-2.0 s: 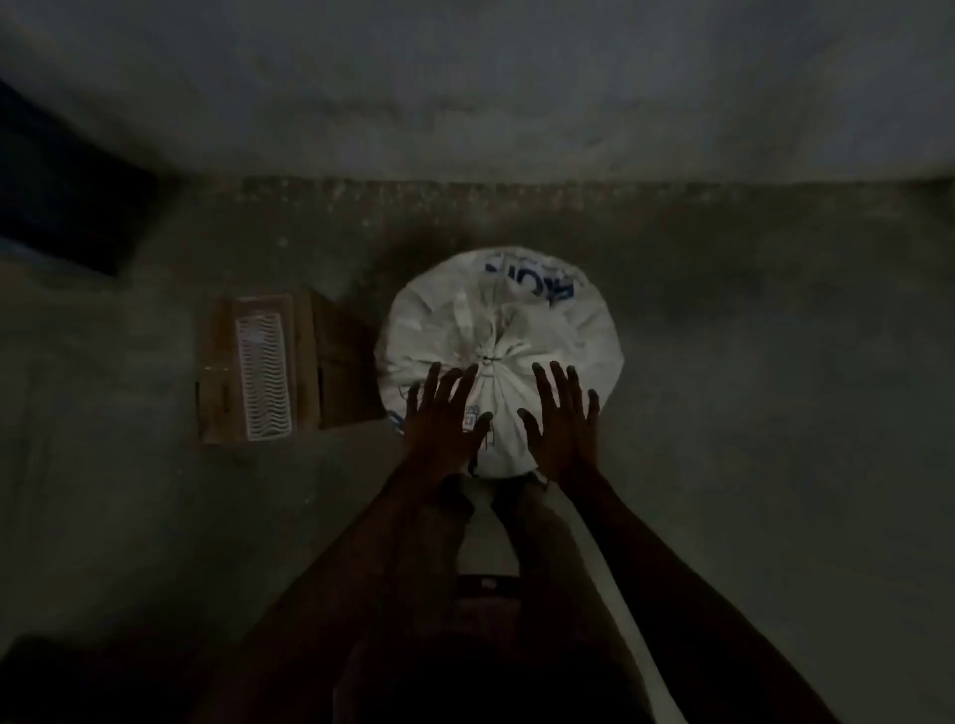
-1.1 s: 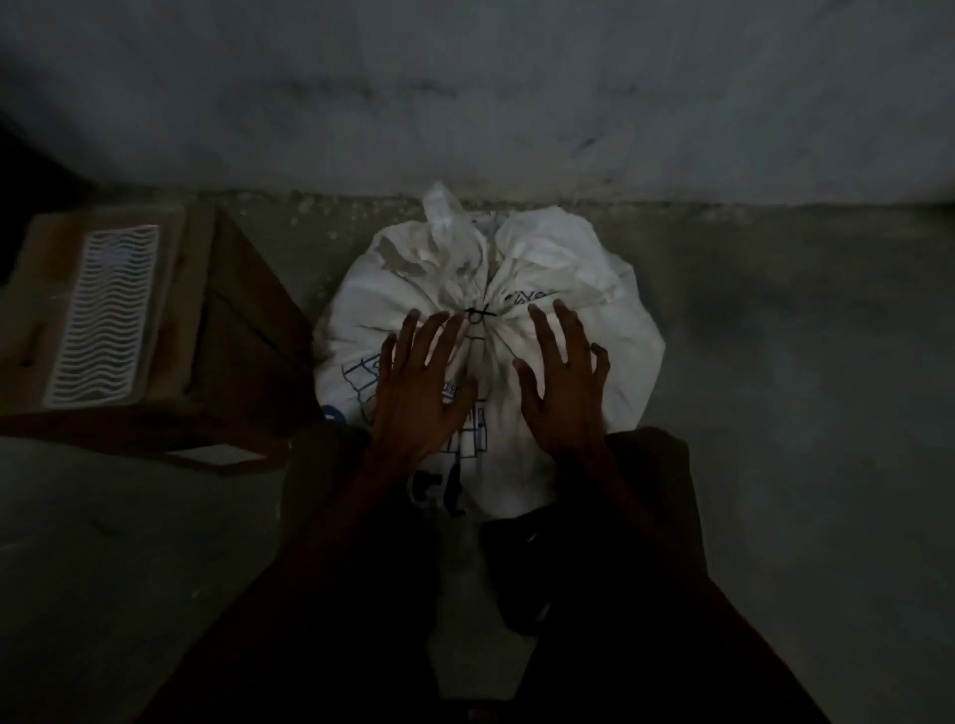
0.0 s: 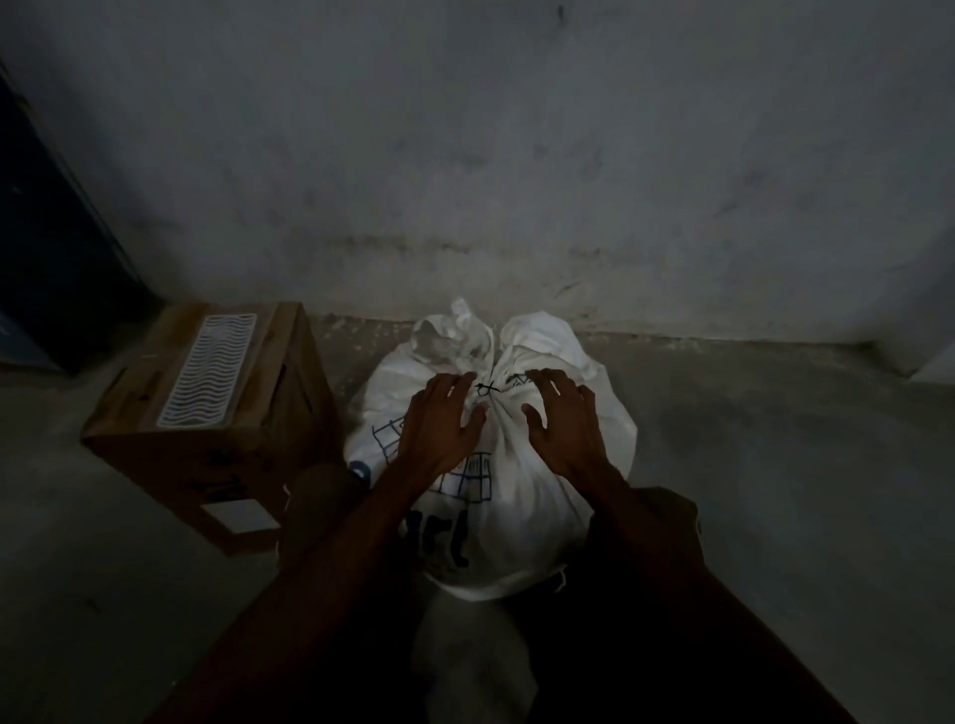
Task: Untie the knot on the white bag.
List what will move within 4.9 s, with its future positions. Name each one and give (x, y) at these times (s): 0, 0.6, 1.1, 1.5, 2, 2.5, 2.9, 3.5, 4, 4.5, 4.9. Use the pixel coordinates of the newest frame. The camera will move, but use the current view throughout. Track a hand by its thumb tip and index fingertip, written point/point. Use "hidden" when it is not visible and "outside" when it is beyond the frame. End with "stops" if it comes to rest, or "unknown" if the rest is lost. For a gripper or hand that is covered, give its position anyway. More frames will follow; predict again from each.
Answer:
left hand: (482, 404)/(471, 376) (467, 386)/(475, 382) (466, 397)/(479, 377) (460, 405)/(473, 379) (465, 398)/(478, 378) (473, 384)/(473, 389) (485, 379)/(469, 384) (488, 391)/(479, 389) (487, 381)/(484, 378) (469, 376)/(464, 382) (460, 377)/(461, 374)
right hand: (530, 405)/(535, 374) (502, 382)/(496, 380) (496, 384)/(497, 382) (499, 382)/(494, 384) (503, 384)/(503, 381) (501, 386)/(498, 387) (507, 388)/(502, 392) (503, 385)/(505, 394) (508, 366)/(501, 372) (491, 383)/(488, 381) (483, 385)/(482, 386)

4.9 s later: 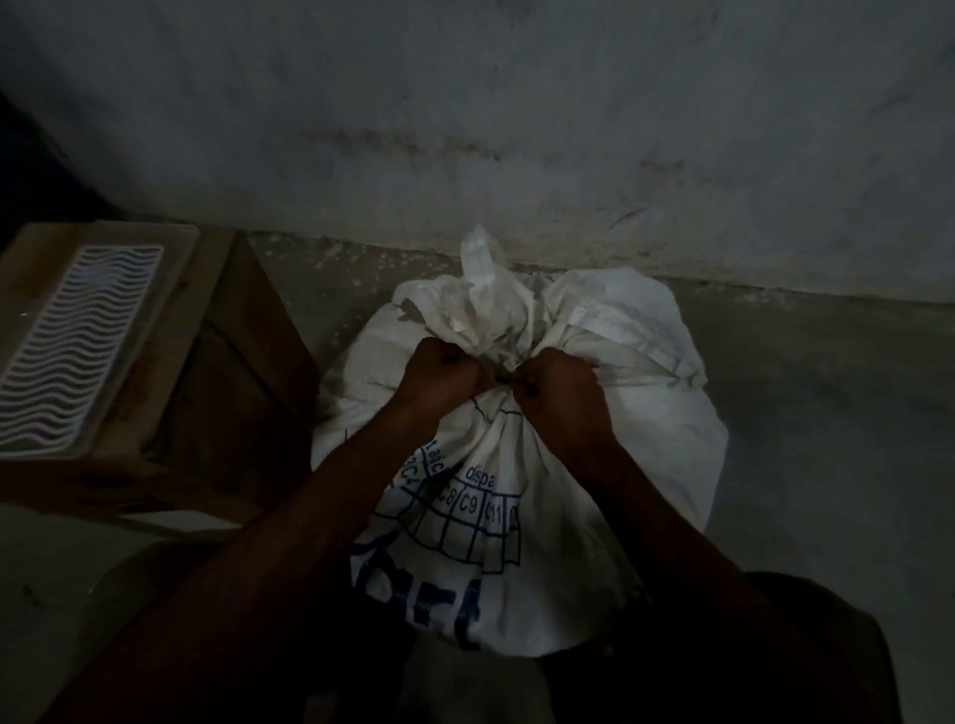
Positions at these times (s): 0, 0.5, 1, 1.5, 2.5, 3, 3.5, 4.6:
left hand: (484, 366)/(486, 360) (480, 377)/(481, 369) (491, 387)/(490, 380) (501, 389)/(501, 401) (497, 382)/(490, 397) (494, 391)/(494, 385) (508, 382)/(501, 379) (498, 377)/(497, 376)

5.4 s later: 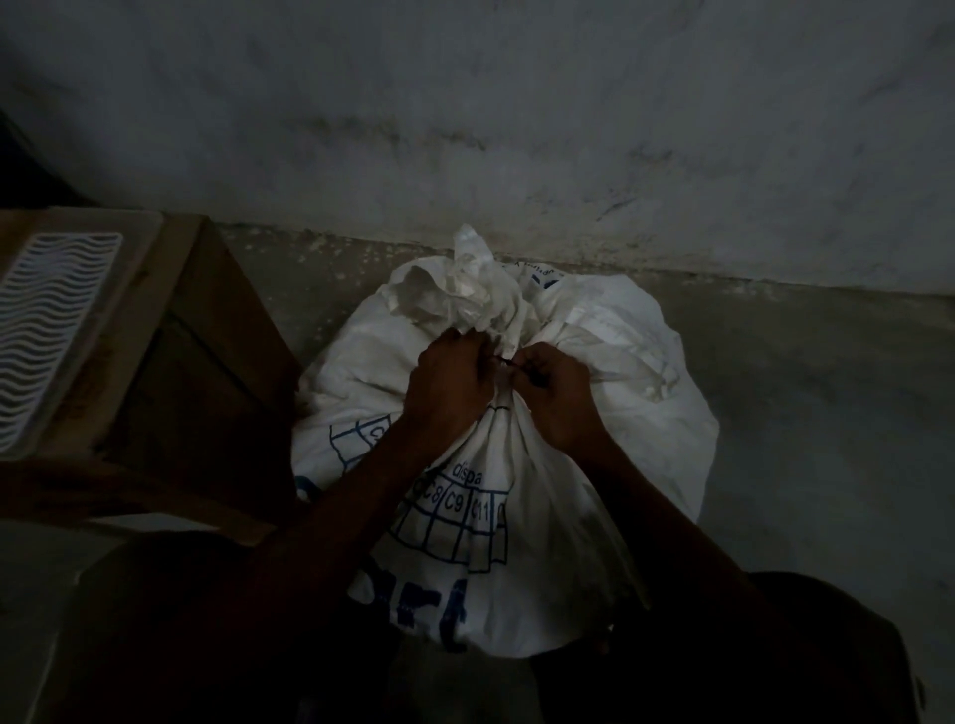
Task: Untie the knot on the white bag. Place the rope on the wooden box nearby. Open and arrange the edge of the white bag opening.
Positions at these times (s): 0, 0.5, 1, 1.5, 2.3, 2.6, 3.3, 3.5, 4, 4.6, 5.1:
thin black rope: (504, 361) (511, 361) (528, 373) (566, 417) (480, 478) (259, 361) (6, 320) (29, 312) (26, 299) (9, 350) (9, 350)
left hand: (489, 357)/(485, 353) (500, 361)/(484, 349) (503, 391)/(515, 359) (546, 453)/(558, 410) (430, 537)/(444, 527) (165, 447)/(192, 417) outside outside outside (335, 438)/(330, 418) (493, 399)/(477, 363)
right hand: (511, 372)/(514, 370) (518, 368)/(517, 366) (534, 382)/(535, 385) (573, 458)/(570, 456) (499, 511)/(494, 507) (254, 362)/(291, 330) (15, 308)/outside (45, 285)/(29, 284) (73, 283)/(47, 277) (369, 384)/(370, 371) (542, 414)/(545, 384)

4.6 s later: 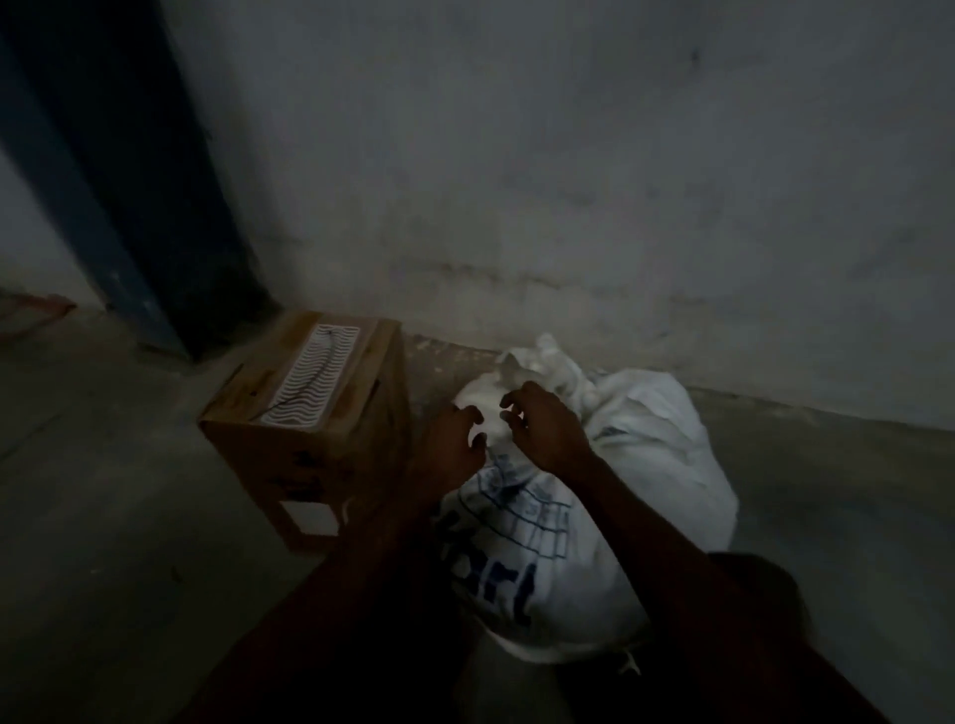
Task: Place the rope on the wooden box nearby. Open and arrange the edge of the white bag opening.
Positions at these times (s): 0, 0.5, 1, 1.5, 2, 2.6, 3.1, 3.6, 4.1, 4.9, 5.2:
white woven sack with blue print: (582, 500) (569, 496) (562, 505) (569, 486) (583, 509) (587, 510) (576, 500) (570, 500) (577, 510) (584, 524) (578, 515)
left hand: (483, 436)/(476, 430) (564, 440)/(554, 420) (571, 426)/(560, 411) (554, 467)/(546, 434) (557, 547)/(558, 499) (580, 552)/(592, 524) (608, 607)/(610, 561) (587, 609)/(582, 565) (575, 516)/(607, 479) (594, 409)/(607, 393) (558, 427)/(573, 379)
right hand: (504, 410)/(503, 405) (594, 458)/(597, 440) (585, 431)/(588, 417) (607, 476)/(603, 448) (634, 575)/(634, 549) (638, 568)/(669, 528) (680, 582)/(719, 507) (622, 552)/(622, 518) (630, 577)/(617, 548) (588, 494)/(627, 448) (601, 461)/(614, 429)

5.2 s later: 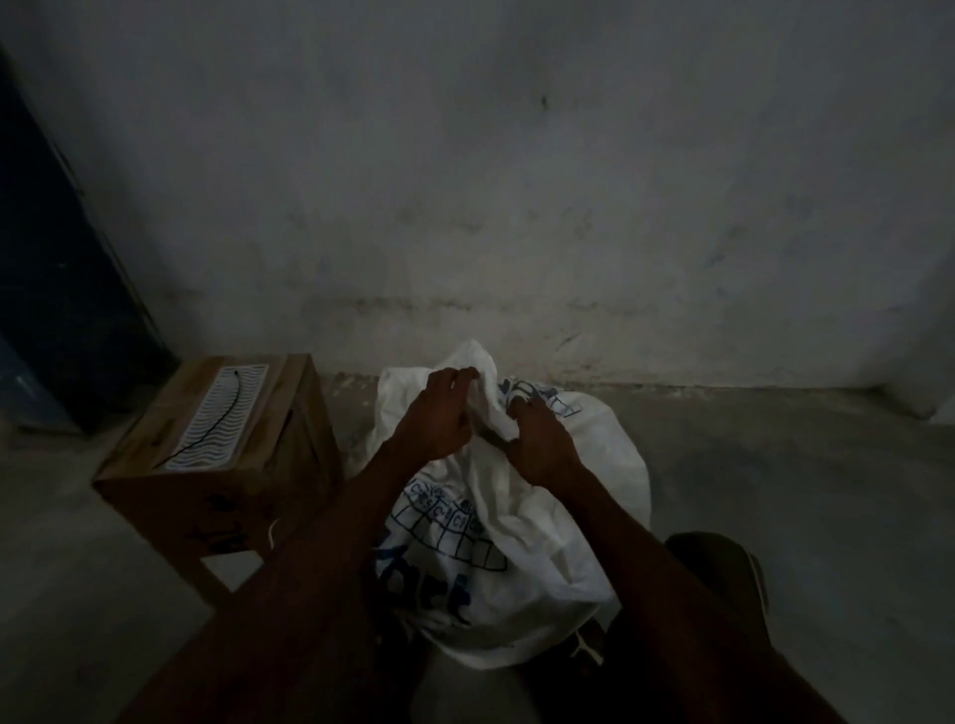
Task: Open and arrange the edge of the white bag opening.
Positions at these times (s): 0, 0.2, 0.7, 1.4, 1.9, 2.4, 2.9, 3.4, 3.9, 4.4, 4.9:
white woven sack with blue print: (504, 508) (499, 500) (495, 481) (487, 477) (492, 463) (499, 465) (499, 477) (509, 471) stops
left hand: (461, 419)/(470, 376) (458, 390)/(474, 323) (495, 355)/(486, 350) (453, 327)/(452, 330) (456, 333)/(464, 334) (466, 328)/(469, 338) (492, 347)/(486, 354) (507, 338)/(504, 352) (548, 351)/(544, 353) (549, 354)/(547, 355) (565, 352)/(564, 352)
right hand: (502, 442)/(511, 414) (498, 407)/(509, 401) (527, 364)/(544, 319) (519, 344)/(525, 325) (523, 342)/(517, 336) (516, 336)/(523, 333) (527, 346)/(532, 342) (547, 341)/(558, 347) (567, 350)/(563, 366) (568, 346)/(567, 372) (582, 352)/(576, 366)

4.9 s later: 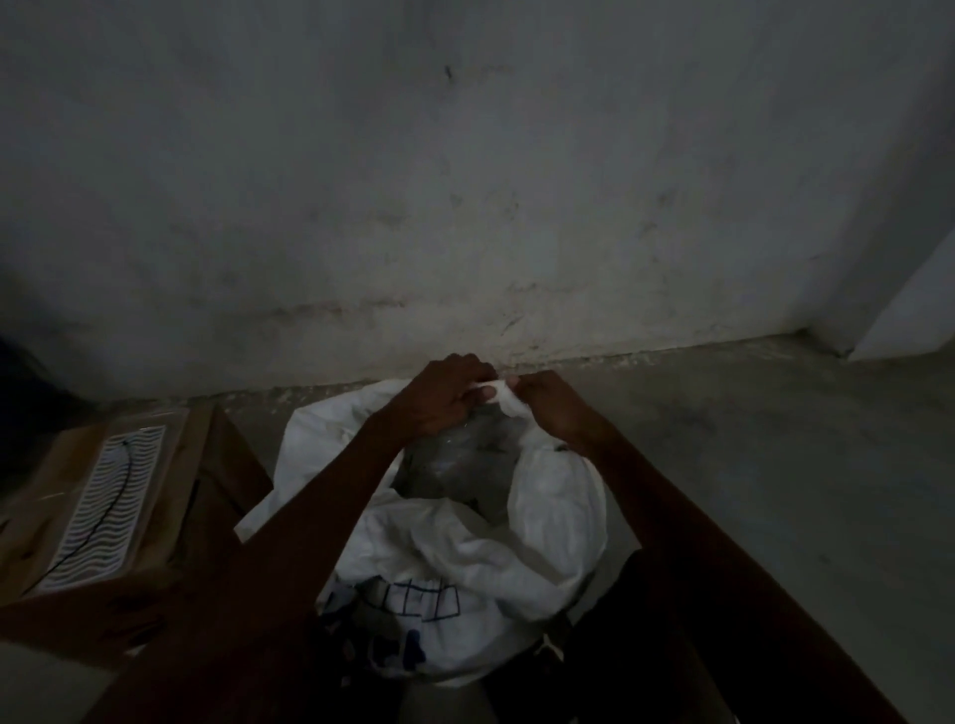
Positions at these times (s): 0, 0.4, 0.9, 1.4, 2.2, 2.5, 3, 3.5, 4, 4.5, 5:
white woven sack with blue print: (448, 533) (450, 526) (455, 525) (458, 517) (465, 537) (466, 539) (455, 546) (451, 533) (438, 544) (437, 543) (441, 536)
left hand: (491, 389)/(492, 385) (501, 372)/(505, 364) (544, 373)/(531, 383) (569, 346)/(561, 359) (598, 388)/(587, 382) (583, 380)/(596, 359) (603, 387)/(611, 384) (565, 420)/(561, 384) (474, 408)/(485, 389) (463, 421)/(462, 408) (533, 438)/(523, 428)
right hand: (510, 387)/(507, 398) (522, 387)/(537, 400) (551, 387)/(570, 405) (583, 406)/(625, 388) (644, 390)/(639, 393) (643, 401)/(647, 399) (636, 414)/(618, 414) (604, 405)/(620, 373) (569, 398)/(583, 375) (575, 395)/(572, 375) (576, 394)/(586, 375)

